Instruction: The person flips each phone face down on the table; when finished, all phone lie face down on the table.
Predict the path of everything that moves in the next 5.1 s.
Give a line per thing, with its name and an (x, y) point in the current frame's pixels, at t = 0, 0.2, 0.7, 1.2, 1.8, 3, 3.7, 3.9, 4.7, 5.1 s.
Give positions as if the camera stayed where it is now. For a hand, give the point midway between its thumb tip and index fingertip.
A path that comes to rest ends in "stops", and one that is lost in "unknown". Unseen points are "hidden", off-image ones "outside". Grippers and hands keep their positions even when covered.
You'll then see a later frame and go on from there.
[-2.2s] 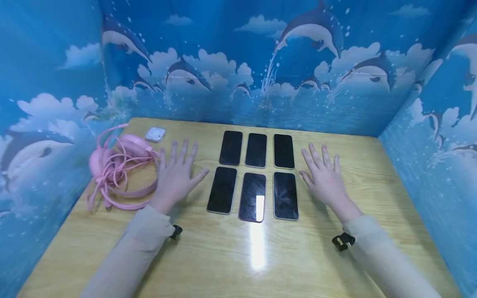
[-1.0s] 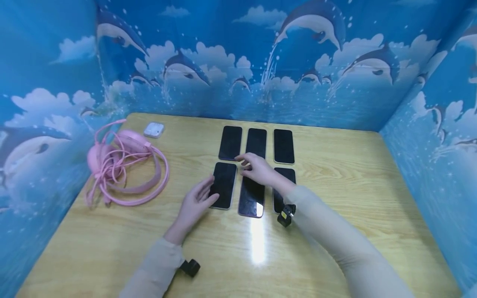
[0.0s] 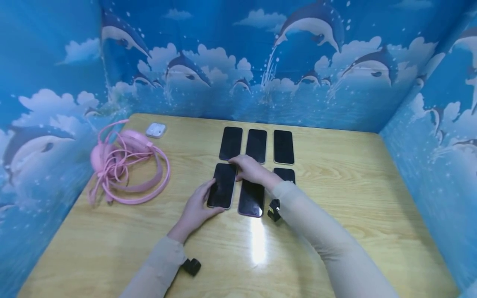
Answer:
left hand: (219, 193) (218, 194) (221, 196) (222, 196) (220, 196) (217, 196) (211, 195) stops
right hand: (231, 170) (230, 169) (228, 166) (224, 165) (219, 165) (220, 168) (219, 168) (219, 168) (221, 168) (226, 169)

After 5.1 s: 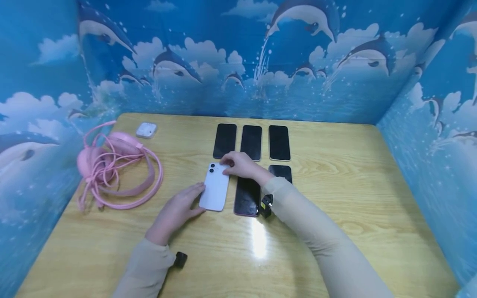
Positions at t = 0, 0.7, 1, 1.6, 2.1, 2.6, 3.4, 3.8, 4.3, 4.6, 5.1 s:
left hand: (204, 198) (212, 199) (229, 202) (244, 204) (245, 203) (245, 204) (245, 200) stops
right hand: (220, 168) (233, 168) (250, 166) (254, 174) (255, 175) (256, 172) (249, 164) (245, 164) (243, 163) stops

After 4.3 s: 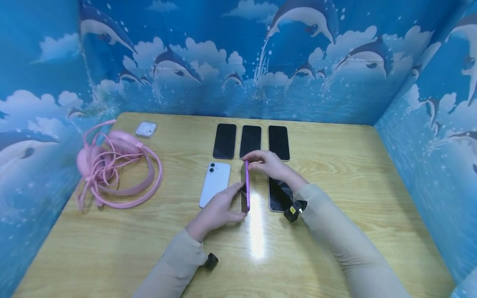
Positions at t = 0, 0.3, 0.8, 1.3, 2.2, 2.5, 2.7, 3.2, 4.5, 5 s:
right hand: (243, 163) (242, 163) (240, 164) (240, 167) (239, 168) (240, 169) (241, 169) (243, 169) (249, 171) (252, 174)

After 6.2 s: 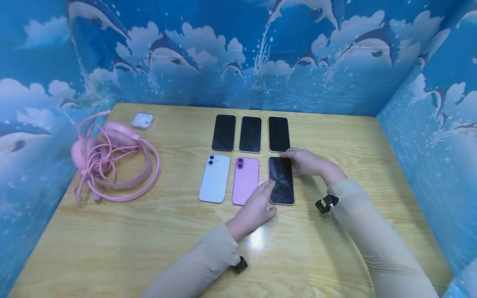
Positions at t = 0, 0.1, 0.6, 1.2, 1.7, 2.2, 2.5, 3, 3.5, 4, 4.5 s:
right hand: (286, 165) (286, 165) (286, 169) (289, 170) (289, 167) (280, 165) (278, 165) (274, 165) (273, 164) (274, 168) (273, 170)

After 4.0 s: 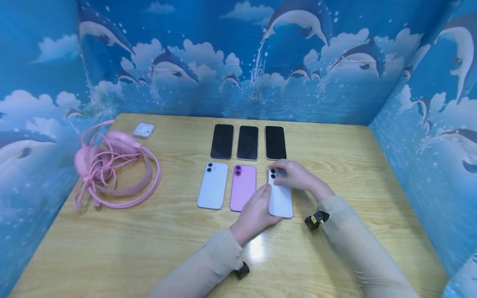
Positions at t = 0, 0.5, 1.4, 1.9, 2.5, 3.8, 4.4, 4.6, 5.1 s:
left hand: (276, 200) (274, 201) (274, 200) (235, 161) (210, 149) (214, 151) (213, 151) (215, 151) (217, 146)
right hand: (271, 174) (270, 176) (269, 178) (259, 164) (233, 134) (228, 129) (226, 127) (225, 125) (222, 123)

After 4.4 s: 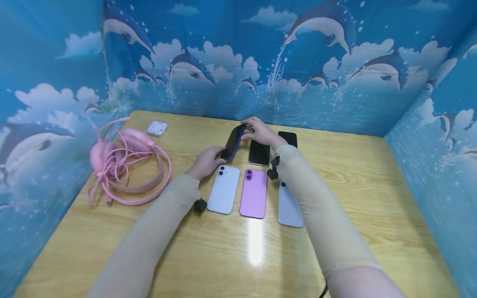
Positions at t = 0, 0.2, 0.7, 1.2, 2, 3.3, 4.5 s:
left hand: (226, 154) (227, 153) (230, 149) (234, 151) (227, 149) (226, 150) (244, 151)
right hand: (240, 130) (239, 128) (236, 126) (234, 126) (228, 126) (235, 141) (254, 135)

